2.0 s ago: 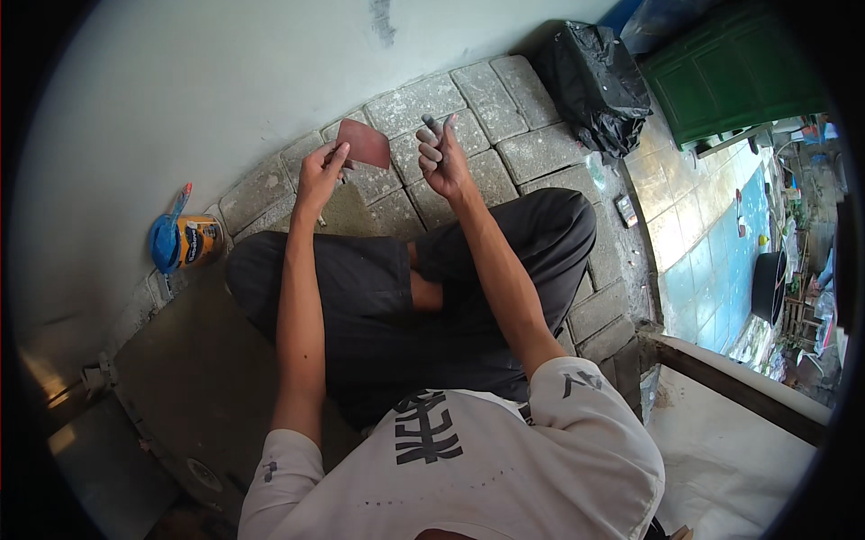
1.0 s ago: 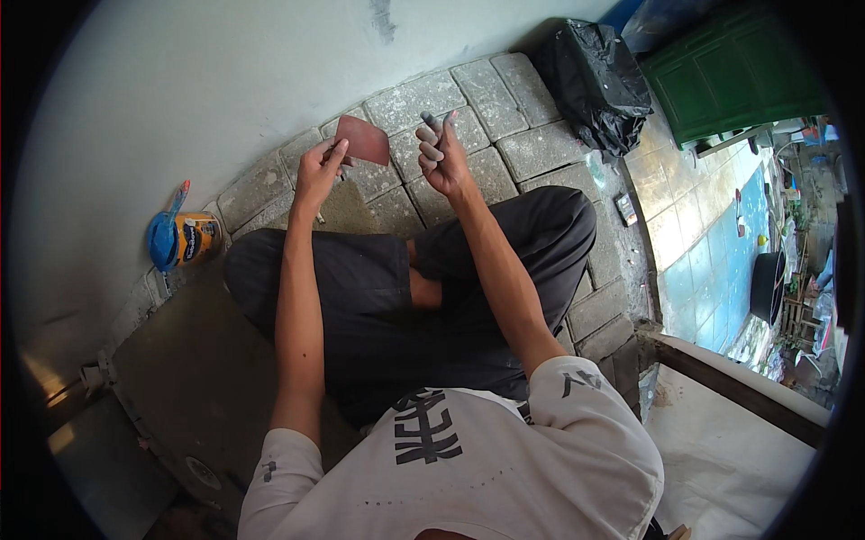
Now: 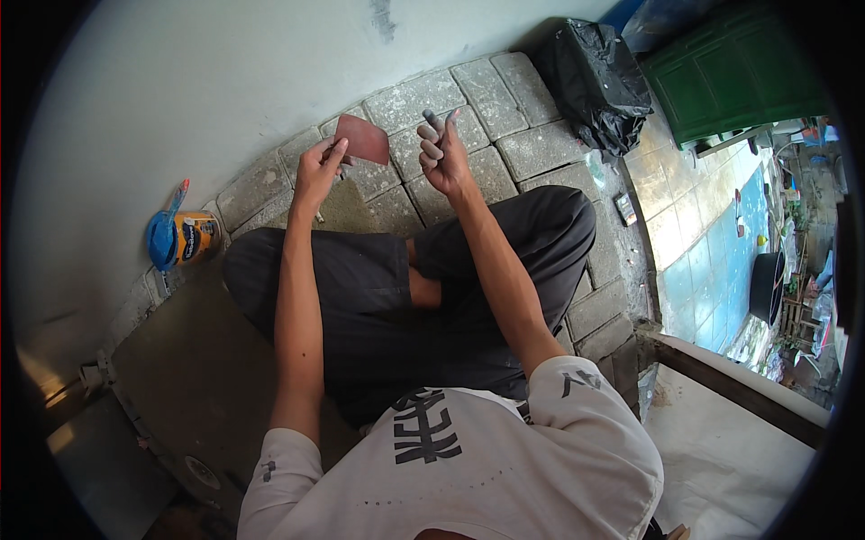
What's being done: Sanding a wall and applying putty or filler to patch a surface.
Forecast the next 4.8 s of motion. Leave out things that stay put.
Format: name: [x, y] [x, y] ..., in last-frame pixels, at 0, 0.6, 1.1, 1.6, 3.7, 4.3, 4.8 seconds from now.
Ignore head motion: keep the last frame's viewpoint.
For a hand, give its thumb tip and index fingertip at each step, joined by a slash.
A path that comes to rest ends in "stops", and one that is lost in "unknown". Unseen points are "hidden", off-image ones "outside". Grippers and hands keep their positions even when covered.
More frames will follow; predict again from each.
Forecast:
sandpaper sheet, reddish-brown with pale blue backing: [362, 139] [363, 139] [365, 140] [364, 139] [395, 65] [400, 73] [409, 72]
left hand: [346, 140]/[352, 141] [347, 140]/[352, 141] [348, 141]/[352, 141] [347, 141]/[352, 140] [375, 164]/[376, 153] stops
right hand: [459, 112]/[426, 115] [461, 113]/[427, 116] [459, 112]/[424, 120] [456, 113]/[423, 123] [382, 70]/[381, 70] [400, 59]/[390, 60] [408, 68]/[401, 61]

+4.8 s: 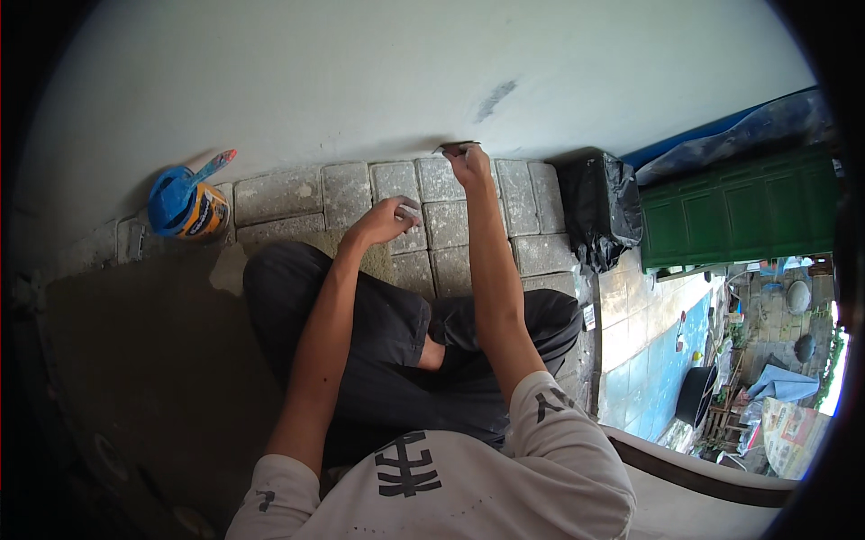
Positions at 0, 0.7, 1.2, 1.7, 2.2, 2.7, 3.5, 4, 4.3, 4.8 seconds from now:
sandpaper sheet, reddish-brown with pale blue backing: [458, 147] [453, 137] [425, 147] [436, 148] [434, 149] [433, 150] [439, 150] [434, 147] stops
right hand: [461, 143]/[456, 133] [450, 139]/[448, 131] [451, 134]/[440, 129] [441, 142]/[435, 132] [439, 142]/[435, 132] [438, 141]/[434, 136] [438, 146]/[434, 136] [438, 143]/[439, 135] [437, 143]/[439, 134] [433, 138]/[435, 129]

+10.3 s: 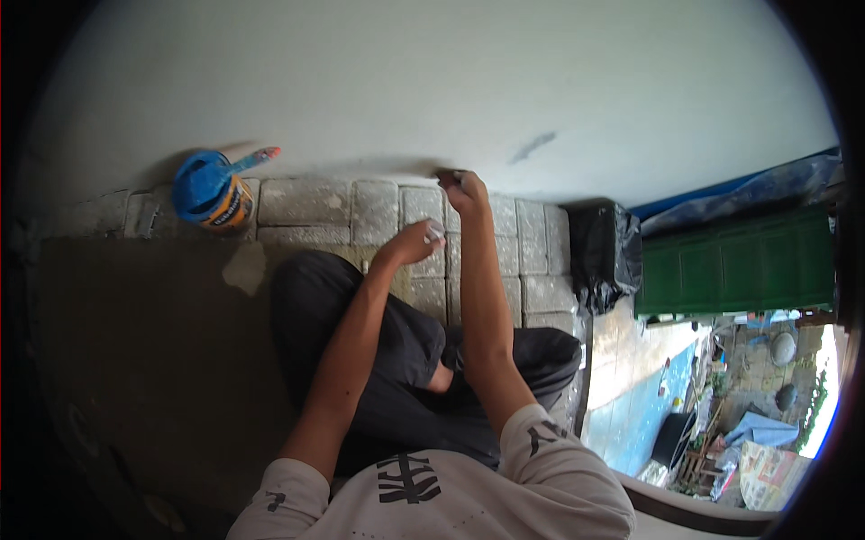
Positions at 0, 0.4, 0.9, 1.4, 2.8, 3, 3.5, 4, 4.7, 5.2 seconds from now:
sandpaper sheet, reddish-brown with pale blue backing: [449, 177] [432, 172] [458, 168] [448, 179] [533, 183] [501, 157] [506, 165] [503, 151] [518, 155] [514, 145]
left hand: [445, 241]/[441, 229] [437, 240]/[436, 228] [448, 240]/[444, 228] [445, 242]/[441, 231] [444, 243]/[442, 230] [438, 247]/[436, 234] [427, 254]/[428, 237] [428, 261]/[432, 241] [429, 265]/[437, 247] [434, 255]/[441, 240]
right hand: [454, 170]/[450, 161] [452, 164]/[446, 157] [463, 161]/[458, 157] [454, 175]/[452, 168] [526, 177]/[527, 171] [463, 169]/[473, 162] [493, 161]/[487, 158] [486, 154]/[514, 152] [498, 150]/[515, 149] [496, 152]/[528, 151]

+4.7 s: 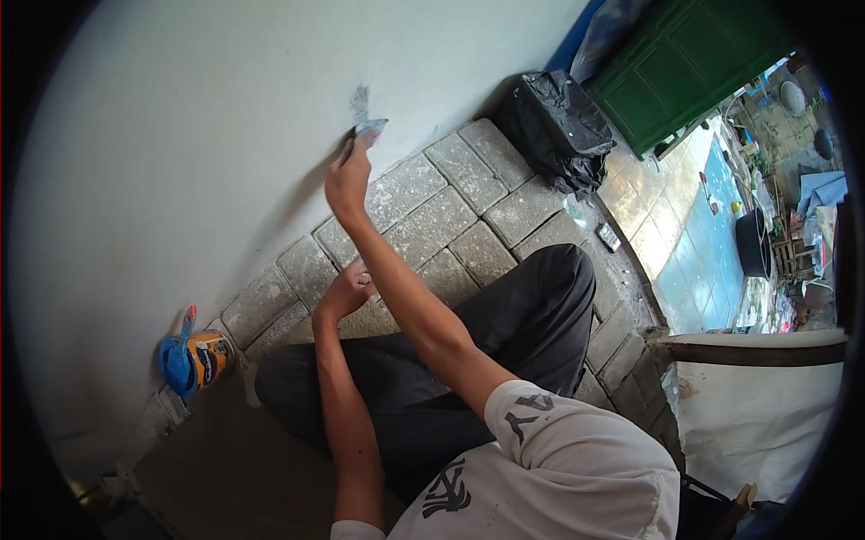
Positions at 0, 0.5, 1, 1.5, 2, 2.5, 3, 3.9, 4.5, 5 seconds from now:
sandpaper sheet, reddish-brown with pale blue backing: [368, 131] [354, 127] [364, 107] [370, 100] [347, 103] [372, 91] [381, 98] [375, 131] stops
left hand: [380, 284]/[379, 260] [376, 274]/[376, 253] [377, 273]/[376, 252] [377, 273]/[366, 243] stops
right hand: [345, 145]/[361, 127] [346, 148]/[371, 120] [348, 136]/[369, 105] [357, 126]/[374, 97] [348, 132]/[367, 92] [347, 130]/[369, 84] [356, 119]/[358, 110] [362, 138]/[361, 139] [359, 138]/[357, 139] [358, 130]/[355, 131]

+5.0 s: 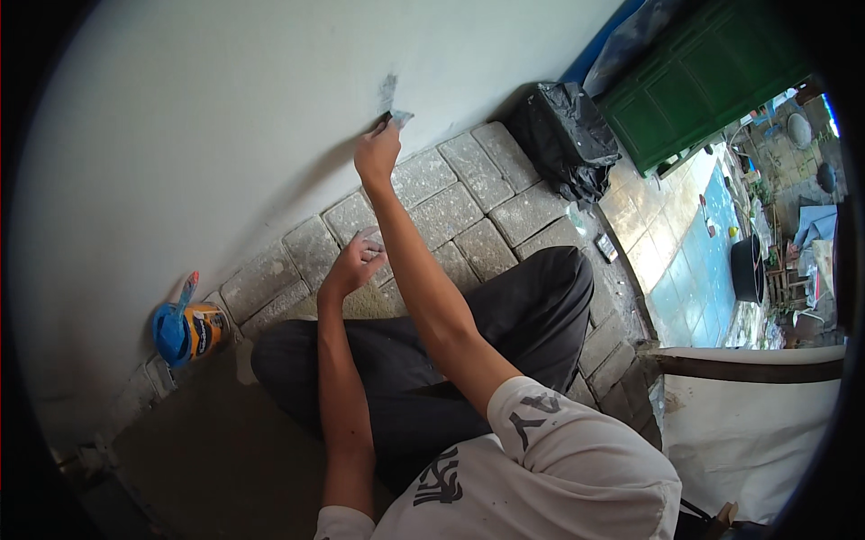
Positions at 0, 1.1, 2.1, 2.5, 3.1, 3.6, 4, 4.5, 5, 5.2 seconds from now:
sandpaper sheet, reddish-brown with pale blue backing: [396, 120] [295, 131] [261, 109] [272, 137] [287, 37] [253, 112] [238, 99] [184, 100] [180, 70] [188, 133]
left hand: [386, 263]/[375, 236] [383, 254]/[372, 240] [394, 256]/[375, 236] [389, 252]/[374, 236] [388, 252]/[374, 237] [387, 253]/[370, 238] [387, 252]/[368, 236] [389, 249]/[371, 234] stops
right hand: [379, 122]/[376, 123] [288, 173]/[299, 121] [291, 130]/[249, 123] [308, 127]/[265, 124] [321, 65]/[284, 43] [290, 98]/[243, 98] [278, 87]/[232, 76] [238, 88]/[185, 92] [227, 82]/[169, 91] [226, 116]/[173, 128]

